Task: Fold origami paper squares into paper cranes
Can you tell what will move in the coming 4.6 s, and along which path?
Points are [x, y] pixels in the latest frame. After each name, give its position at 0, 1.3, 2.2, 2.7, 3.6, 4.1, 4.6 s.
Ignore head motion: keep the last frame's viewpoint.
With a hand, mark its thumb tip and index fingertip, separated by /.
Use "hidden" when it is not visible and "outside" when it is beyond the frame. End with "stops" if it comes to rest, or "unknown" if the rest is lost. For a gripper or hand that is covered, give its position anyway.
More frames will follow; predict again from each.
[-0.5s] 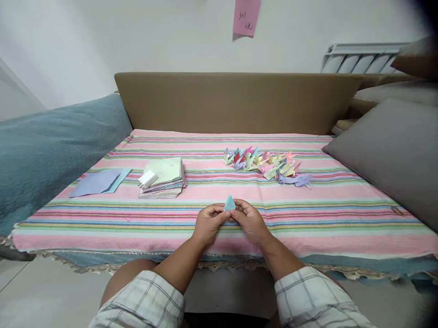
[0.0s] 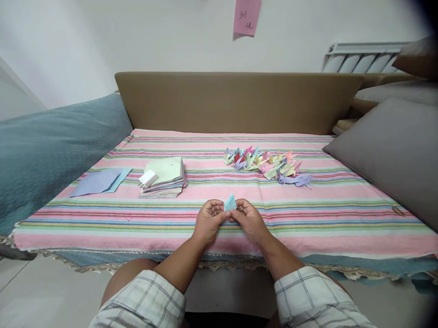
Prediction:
light blue folded origami paper: [231, 204] [229, 213] [229, 216] [230, 217] [230, 215] [228, 214] [227, 211]
left hand: [231, 213]/[222, 205] [231, 218]/[230, 214] [231, 219]/[232, 219] [233, 219]/[230, 223] [233, 217]/[231, 220] [231, 214]/[228, 216] [233, 217]/[230, 213]
right hand: [231, 210]/[232, 208] [234, 213]/[231, 201] [233, 216]/[231, 207] [233, 216]/[238, 215] [235, 217]/[238, 217] [235, 212]/[232, 208] [235, 213]/[232, 210]

